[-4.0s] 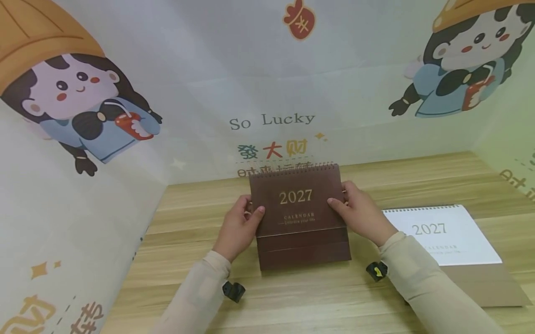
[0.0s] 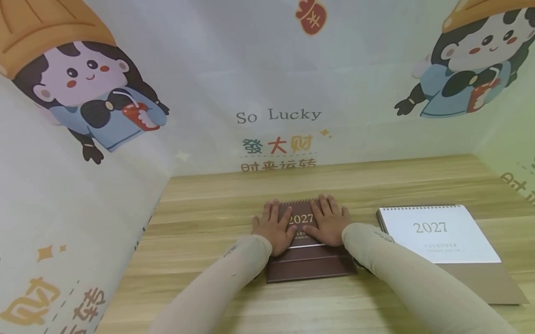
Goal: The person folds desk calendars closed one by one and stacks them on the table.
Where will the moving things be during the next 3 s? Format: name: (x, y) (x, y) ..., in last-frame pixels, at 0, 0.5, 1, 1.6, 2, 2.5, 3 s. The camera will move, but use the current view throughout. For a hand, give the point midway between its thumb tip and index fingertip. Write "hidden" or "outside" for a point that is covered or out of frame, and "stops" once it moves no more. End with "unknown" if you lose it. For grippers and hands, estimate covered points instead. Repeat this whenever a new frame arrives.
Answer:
dark brown 2027 desk calendar: (307, 239) (307, 240) (307, 240) (306, 241) (306, 241) (305, 235) (330, 224)

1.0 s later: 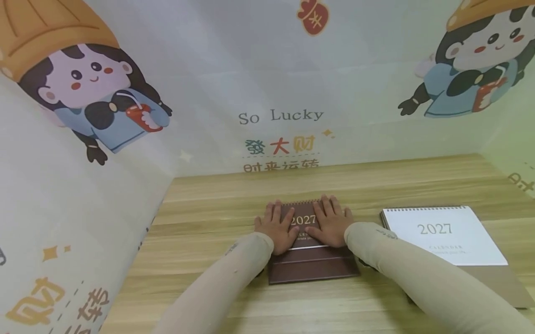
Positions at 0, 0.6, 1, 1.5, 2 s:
dark brown 2027 desk calendar: (309, 241) (309, 242) (309, 242) (307, 236) (333, 225)
left hand: (287, 213) (264, 216) (264, 218) (261, 213) (278, 204)

